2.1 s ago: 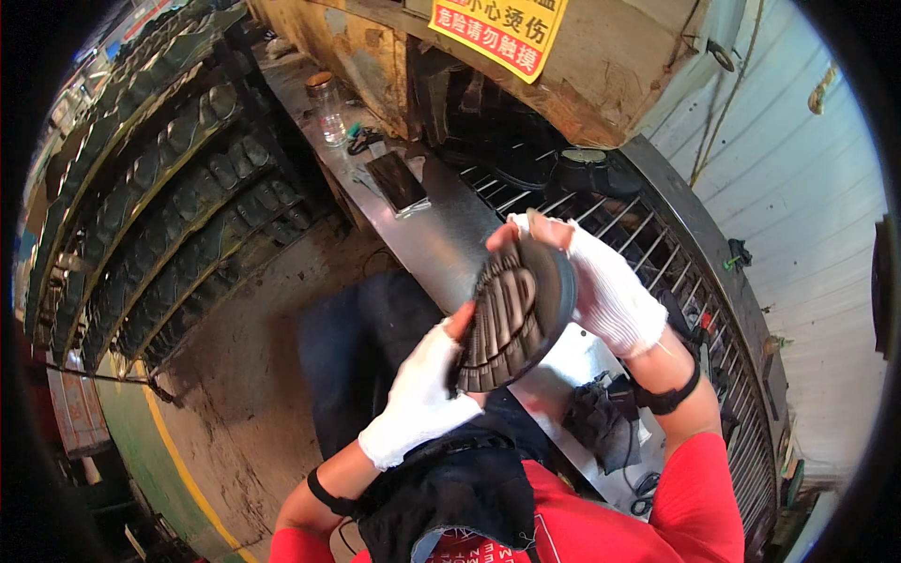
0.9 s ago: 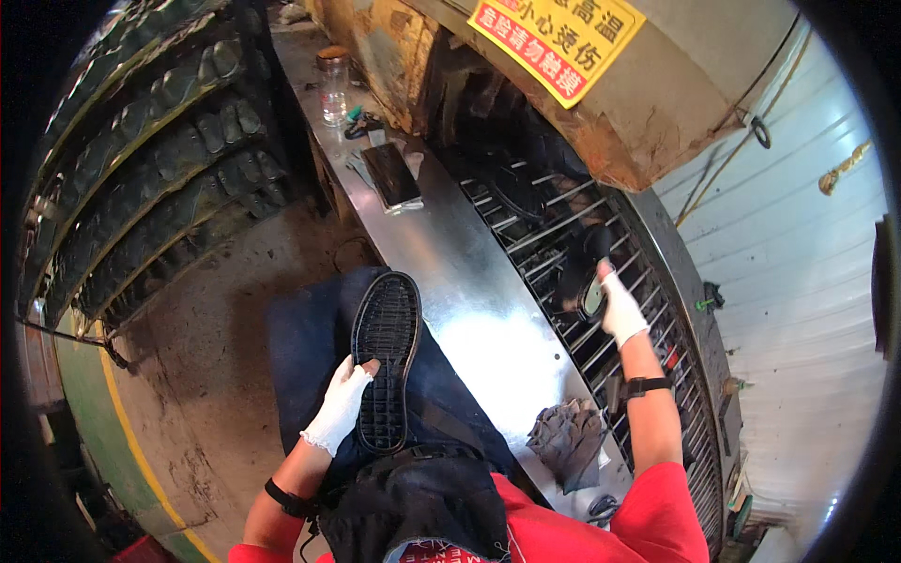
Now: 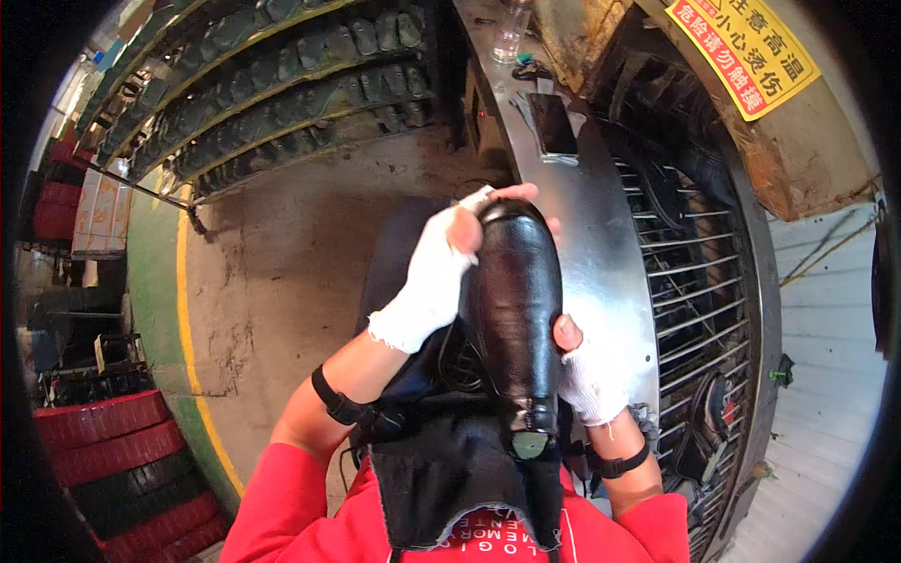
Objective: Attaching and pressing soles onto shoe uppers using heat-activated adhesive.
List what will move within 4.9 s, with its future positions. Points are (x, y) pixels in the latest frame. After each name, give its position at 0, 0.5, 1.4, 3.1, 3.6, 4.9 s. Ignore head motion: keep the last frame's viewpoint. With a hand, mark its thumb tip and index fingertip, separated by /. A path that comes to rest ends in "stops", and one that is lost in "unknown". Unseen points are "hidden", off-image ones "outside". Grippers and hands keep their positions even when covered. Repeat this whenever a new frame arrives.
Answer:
black rubber sole: (456, 355) (472, 244) (438, 258) (536, 267) (505, 287) (478, 366)
black leather shoe upper on last: (515, 310) (555, 294) (480, 308) (556, 351) (545, 328) (469, 271)
left hand: (469, 201)/(518, 189) (467, 173)/(484, 157) (427, 188)/(486, 181) (566, 350)/(564, 217) (509, 351)/(460, 244) (459, 386)/(478, 336)
right hand: (561, 322)/(520, 315) (607, 281)/(551, 287) (546, 294)/(492, 302) (589, 335)/(570, 230) (605, 362)/(573, 307) (514, 390)/(516, 349)

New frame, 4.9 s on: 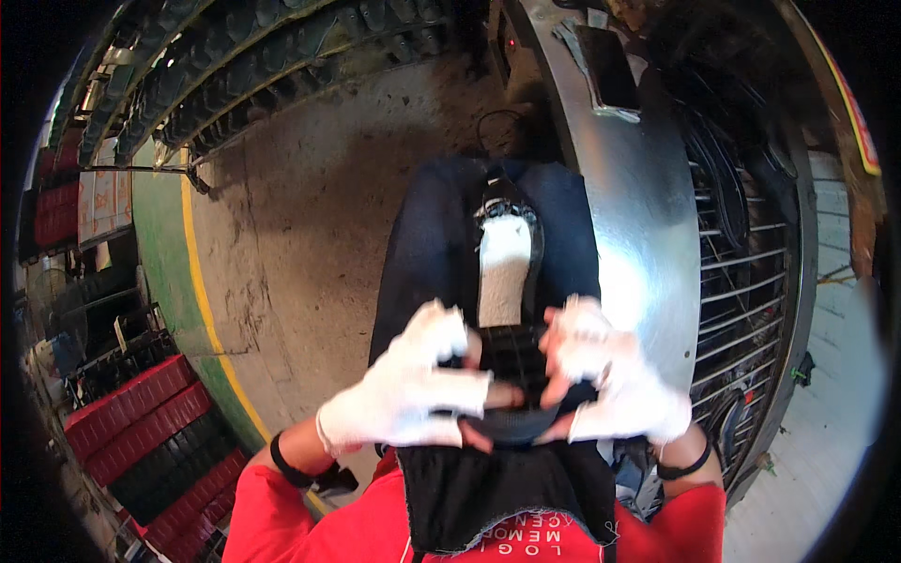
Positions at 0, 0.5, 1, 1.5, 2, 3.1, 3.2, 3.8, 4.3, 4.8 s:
black rubber sole: (510, 377) (520, 248) (516, 263) (648, 246) (733, 374) hidden hidden (720, 403) stops
black leather shoe upper on last: (507, 289) (508, 175) (516, 185) (734, 332) (753, 394) hidden hidden (737, 419) stops
black rubber sole: (721, 190) (721, 190) (721, 190) (721, 190) (721, 190) (499, 270) (502, 269) (512, 269) (517, 274) (501, 381)
black leather shoe upper on last: hidden hidden hidden hidden (781, 205) (781, 205) (779, 218) (767, 268) (751, 268) (607, 368)
left hand: (488, 419)/(514, 371) (516, 274)/(503, 211) (510, 308)/(495, 181) (624, 431)/(699, 437) (422, 325)/(434, 288) (498, 288)/(507, 281) (497, 285)/(505, 275) (502, 278)/(510, 270) (505, 276)/(512, 261) (583, 262)/(580, 170)
right hand: (548, 424)/(557, 379) (534, 271)/(551, 226) (528, 267)/(514, 189) (723, 348)/(698, 332) (743, 380)/(754, 380) (685, 205)/(702, 159) (745, 161)/(770, 129) (747, 302)/(746, 278) (758, 260)/(747, 255) (643, 378)/(641, 314)

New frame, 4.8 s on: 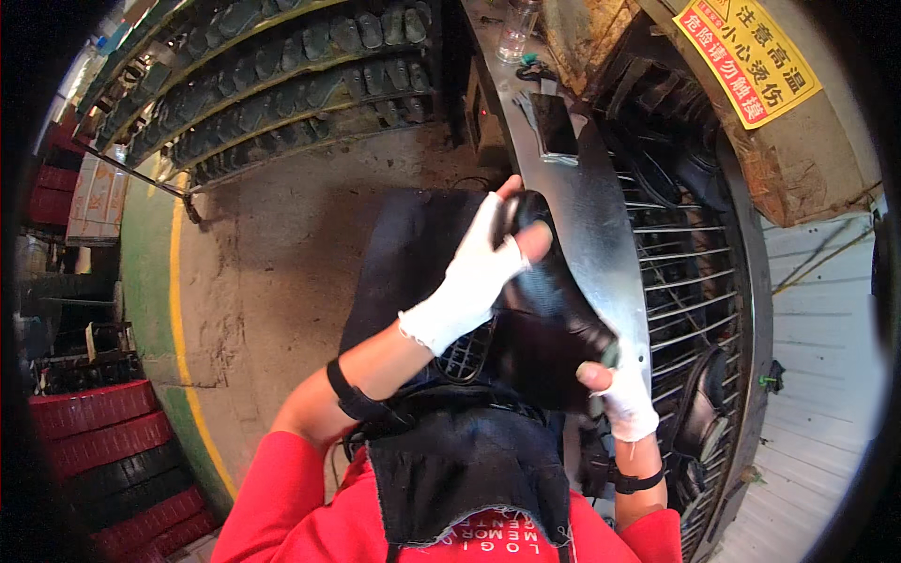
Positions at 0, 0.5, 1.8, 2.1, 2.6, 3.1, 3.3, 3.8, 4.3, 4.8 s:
black rubber sole: (467, 345) (481, 293) (451, 237) (451, 249) (437, 246) (487, 258) (548, 232) (461, 169) (501, 259) (473, 285)
black leather shoe upper on last: (552, 310) (552, 290) (495, 290) (495, 301) (412, 322) (467, 319) (574, 308) (491, 240) (537, 302) (499, 313)
left hand: (524, 232)/(522, 183) (522, 231)/(516, 206) (442, 155)/(520, 166) (445, 192)/(511, 177) (345, 317)/(390, 167) (393, 302)/(454, 218) (545, 333)/(561, 219) (509, 227)/(446, 136) (516, 349)/(470, 239) (435, 331)/(476, 320)
right hand: (594, 352)/(588, 310) (588, 299)/(554, 294) (558, 285)/(509, 296) (564, 295)/(515, 300) (474, 308)/(497, 331) (523, 333)/(522, 274) (591, 276)/(622, 174) (524, 366)/(548, 239) (585, 352)/(568, 313) (507, 260)/(514, 223)

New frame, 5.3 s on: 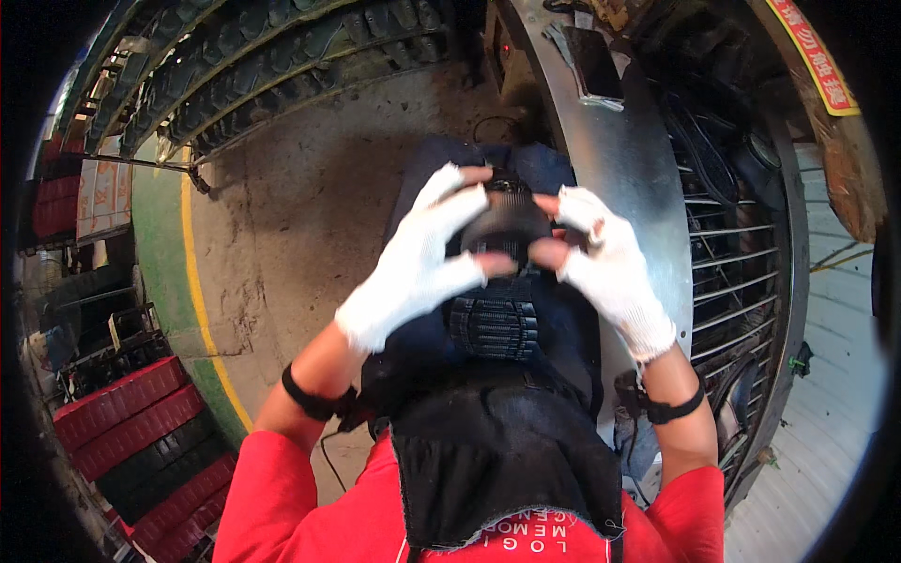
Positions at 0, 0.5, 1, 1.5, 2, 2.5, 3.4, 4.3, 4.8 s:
black rubber sole: (498, 281) (513, 243) (516, 222) (549, 400) (487, 349) (579, 203) hidden (714, 391) (714, 391)
black leather shoe upper on last: (504, 194) (506, 167) (505, 134) (576, 318) (540, 367) (653, 292) hidden (733, 405) (733, 405)
black rubber sole: (704, 158) (704, 158) (704, 158) (704, 158) (704, 158) (704, 158) (713, 175) (528, 253) (532, 250)
black leather shoe upper on last: (755, 166) (755, 166) (755, 166) (755, 166) (755, 166) (755, 166) (755, 166) (753, 177) (753, 252)
left hand: (501, 282)/(504, 209) (506, 264)/(491, 203) (511, 221)/(494, 169) (515, 415)/(608, 246) (531, 248)/(499, 160) (538, 277)/(539, 199) (516, 248)/(528, 241) (506, 271)/(508, 263) (511, 267)/(517, 258)
right hand: (536, 270)/(538, 226) (534, 261)/(550, 225) (539, 192)/(527, 161) (668, 262)/(587, 258) (578, 334)/(558, 292) (645, 271)/(602, 239) (686, 220)/(694, 215) (742, 183)/(760, 159) (753, 286)/(747, 268)

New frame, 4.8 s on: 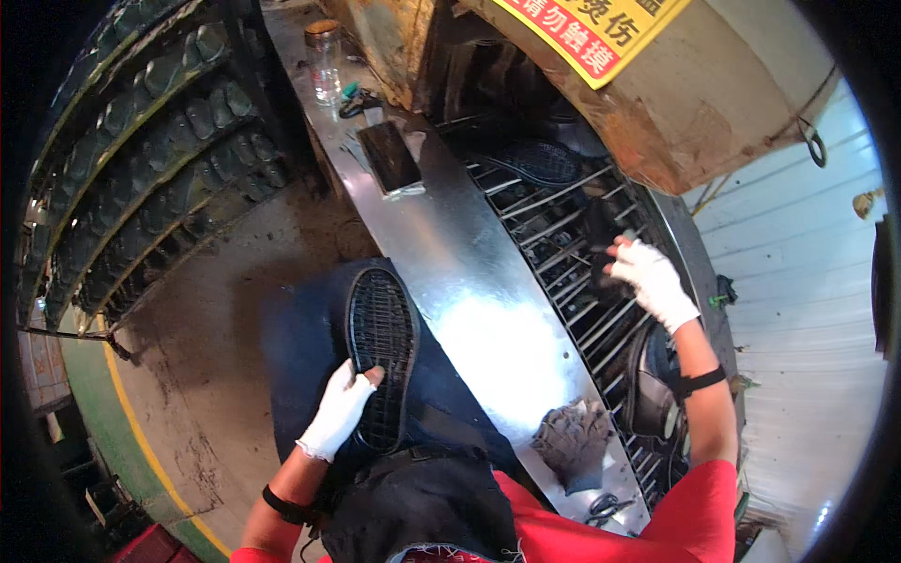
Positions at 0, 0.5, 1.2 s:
black rubber sole: (381, 355) (379, 361) (358, 436)
black leather shoe upper on last: (607, 246) (596, 276) (396, 362)
left hand: (378, 371)/(383, 360) (356, 361)/(348, 339) (300, 289)/(354, 264)
right hand: (623, 273)/(610, 261) (607, 288)/(598, 282) (429, 382)/(396, 371)

